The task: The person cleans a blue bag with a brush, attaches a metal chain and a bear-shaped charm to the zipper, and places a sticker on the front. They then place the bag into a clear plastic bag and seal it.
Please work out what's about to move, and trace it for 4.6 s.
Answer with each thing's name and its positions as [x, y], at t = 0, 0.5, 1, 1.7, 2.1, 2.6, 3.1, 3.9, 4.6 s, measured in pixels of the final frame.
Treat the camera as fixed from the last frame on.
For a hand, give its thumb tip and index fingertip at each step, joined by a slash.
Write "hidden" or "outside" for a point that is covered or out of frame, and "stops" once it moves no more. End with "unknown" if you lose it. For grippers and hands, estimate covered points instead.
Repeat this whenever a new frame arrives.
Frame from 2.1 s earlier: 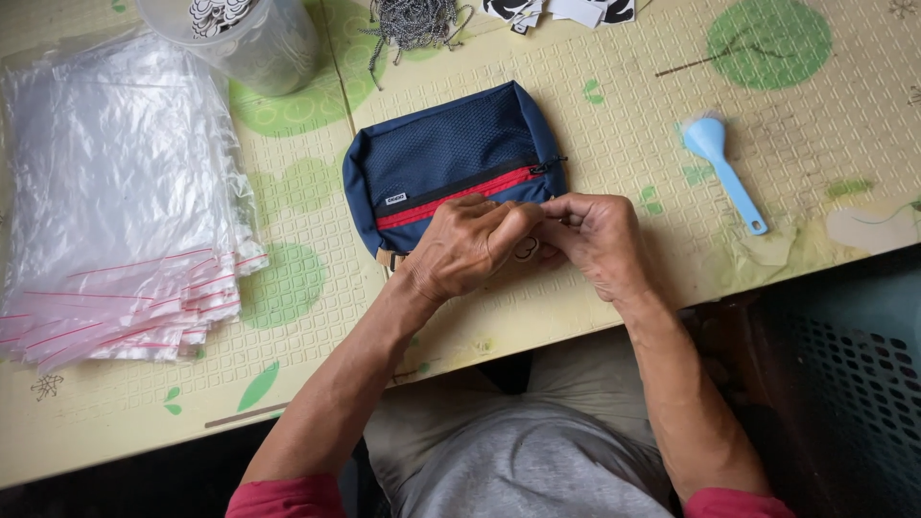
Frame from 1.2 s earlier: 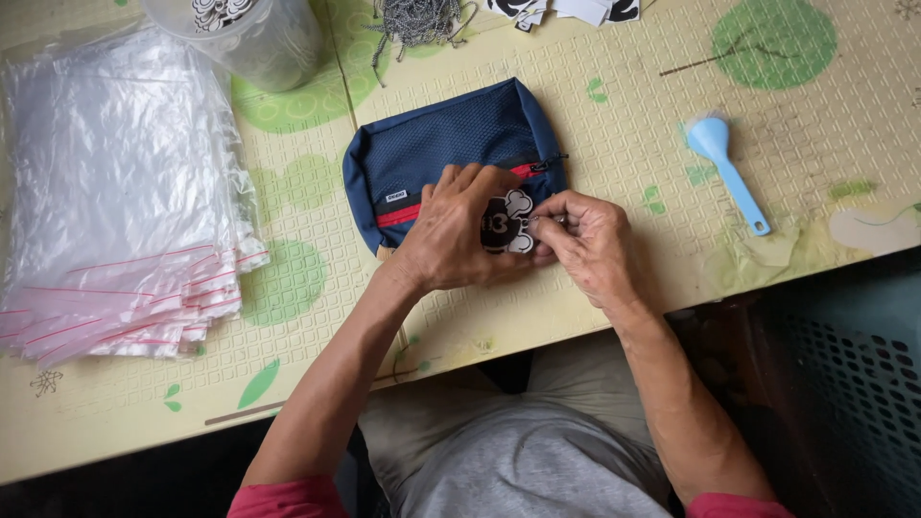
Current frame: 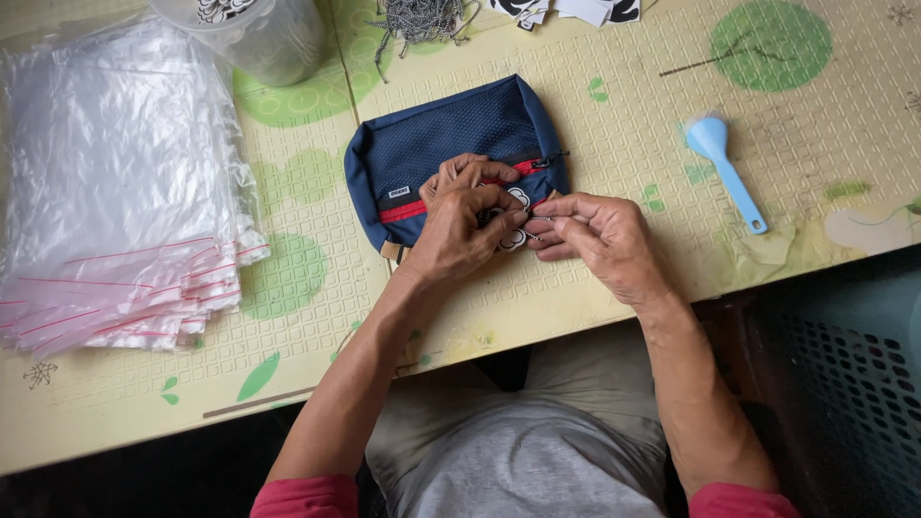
short metal ball chain: [543, 217] [527, 220] [523, 216] [524, 215] [523, 216] [524, 216] [526, 215] [532, 232] [537, 219]
right hand: [555, 222]/[535, 212] [534, 214]/[532, 216] [527, 212]/[534, 220] [530, 210]/[535, 217] [529, 209]/[536, 215] [529, 208]/[537, 215] [537, 206]/[540, 214] [544, 236]/[548, 241] [549, 204]/[541, 194]

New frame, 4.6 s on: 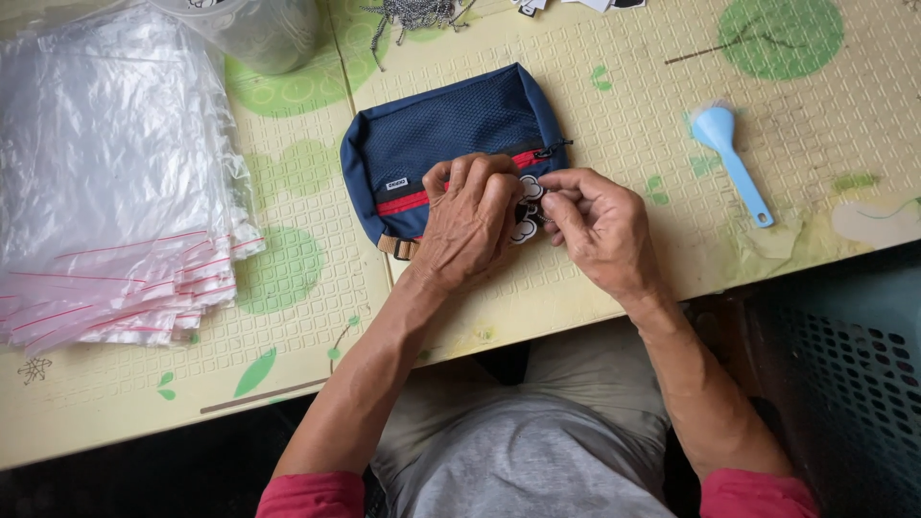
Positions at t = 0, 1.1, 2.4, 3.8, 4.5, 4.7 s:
short metal ball chain: [538, 213] [529, 210] [534, 223] [539, 245] [525, 230] [525, 225]
left hand: [516, 203]/[514, 203] [529, 228]/[527, 207] [521, 220]/[524, 216] stops
right hand: [550, 197]/[542, 187] [534, 204]/[532, 206] [550, 210]/[545, 210] [548, 229]/[543, 244] [520, 216]/[522, 218] [526, 207]/[527, 212]

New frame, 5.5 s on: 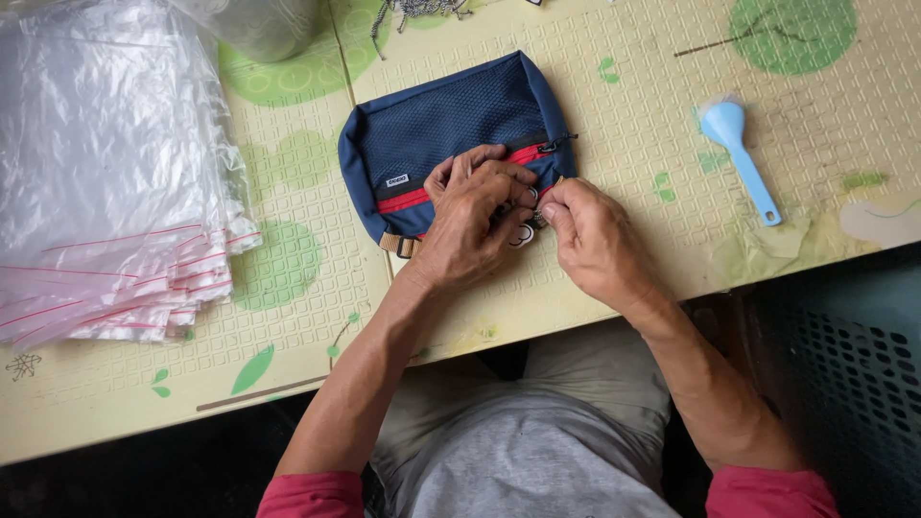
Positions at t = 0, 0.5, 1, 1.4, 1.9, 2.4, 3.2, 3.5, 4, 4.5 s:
bear-shaped charm with crossbones: [508, 213] [510, 210] [508, 206] [507, 205] [507, 205] [504, 202] [499, 193] stops
white NAWRI sticker: hidden hidden hidden hidden hidden hidden outside outside [461, 43] [473, 47]
left hand: [530, 213]/[528, 204] [533, 218]/[524, 204] [525, 209]/[516, 196] [514, 201]/[510, 187] [493, 190]/[498, 181] [501, 194]/[493, 165] [493, 81]/[482, 63] [482, 66]/[477, 61] [449, 49]/[448, 39] [449, 59]/[446, 34]
right hand: [549, 204]/[546, 207] [553, 193]/[545, 202] [553, 191]/[545, 204] [548, 195]/[548, 208] [547, 207]/[550, 217] [571, 155]/[575, 161] outside outside [487, 40]/[471, 34] [491, 54]/[490, 24]

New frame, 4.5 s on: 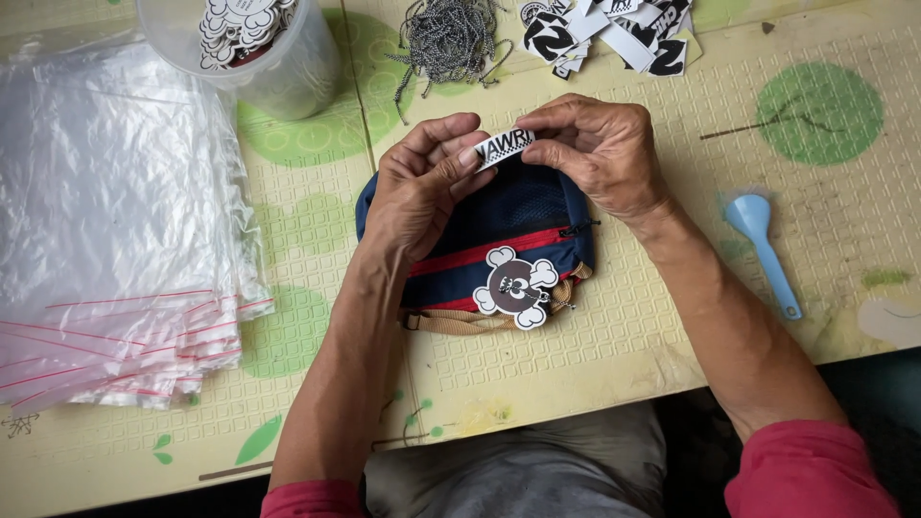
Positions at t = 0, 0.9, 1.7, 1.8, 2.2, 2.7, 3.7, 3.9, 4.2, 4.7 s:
navy blue pouch with red zipper: [475, 230] [475, 230] [475, 230] [475, 230] [475, 230] [475, 230] [507, 244] [515, 242] [518, 249] [580, 250]
white NAWRI sticker: [502, 147] [494, 145] [503, 145] [498, 147] [499, 152] [469, 202] [493, 236] stops
left hand: [476, 152]/[473, 121] [508, 170]/[492, 136] [475, 154]/[469, 140] [472, 152]/[464, 138] [479, 158]/[470, 140] [400, 122]/[393, 121] [444, 148]/[436, 142] [423, 148]/[415, 144] [276, 163]/[280, 163] [103, 268]/[101, 244]
right hand: [520, 150]/[520, 121] [522, 162]/[539, 137] [531, 143]/[527, 133] [529, 148]/[528, 129] [510, 166]/[516, 135] [486, 211]/[493, 185] [619, 220]/[608, 185] [636, 218]/[622, 190] stops

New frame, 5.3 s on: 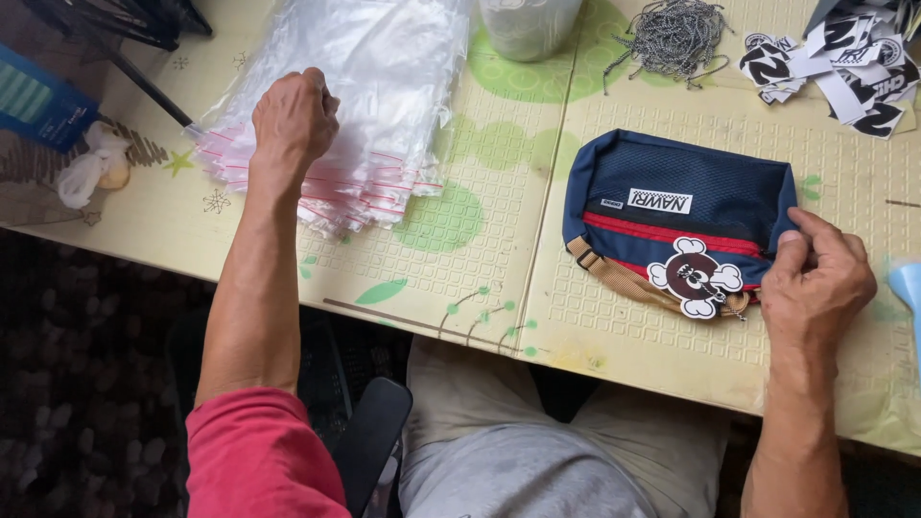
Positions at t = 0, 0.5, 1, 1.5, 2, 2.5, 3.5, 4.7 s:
navy blue pouch with red zipper: [678, 217] [678, 217] [678, 217] [678, 217] [678, 217] [678, 217] [678, 217] [741, 236]
clear zip plastic bag: [360, 94] [444, 166] [493, 187] [518, 182] [479, 162] [464, 216] [481, 203] [484, 198]
left hand: [328, 99]/[317, 105] [437, 137]/[433, 146] [563, 260]/[552, 211] [514, 257]/[528, 256] [571, 137]/[638, 119] [598, 216]/[559, 210] [603, 192]/[589, 191] [573, 179]/[584, 169]
right hand: [800, 239]/[795, 211] [811, 242]/[805, 212] [878, 259]/[875, 229] [617, 263]/[645, 197] [514, 269]/[515, 274] [553, 265]/[591, 232] [587, 254]/[589, 239] [597, 235]/[602, 212]

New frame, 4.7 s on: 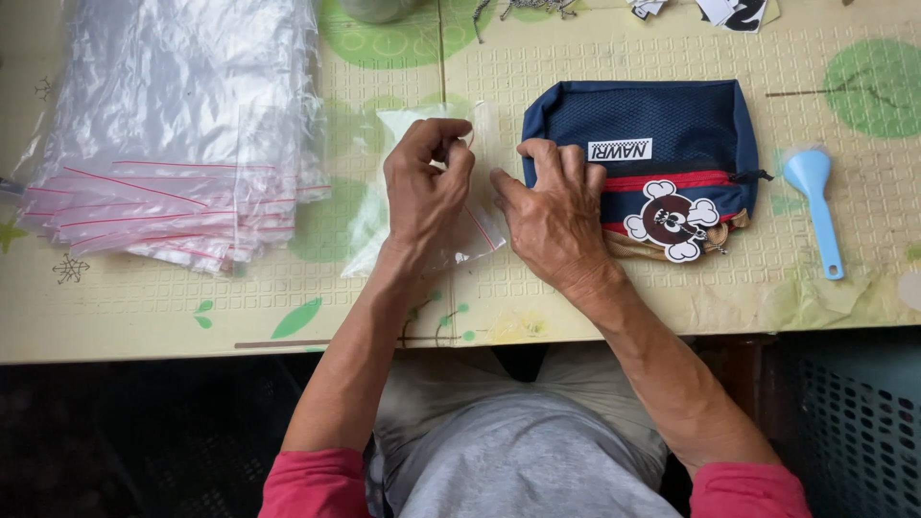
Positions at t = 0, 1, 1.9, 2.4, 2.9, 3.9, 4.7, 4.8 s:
navy blue pouch with red zipper: [640, 164] [602, 174] [594, 176] [582, 184] [582, 183] [564, 187] [534, 192] [533, 193]
left hand: [457, 147]/[468, 133] [481, 160]/[485, 143] [496, 157]/[500, 144] [502, 162]/[505, 150] [505, 164]/[507, 151] [485, 117]/[476, 111] [497, 116]/[497, 112] [498, 115]/[498, 114]
right hand: [499, 200]/[498, 176] [525, 250]/[511, 189] [513, 238]/[509, 212] [508, 251]/[506, 235] [615, 289]/[662, 167] [672, 185]/[679, 152] [593, 297]/[609, 215] [589, 286]/[607, 232]

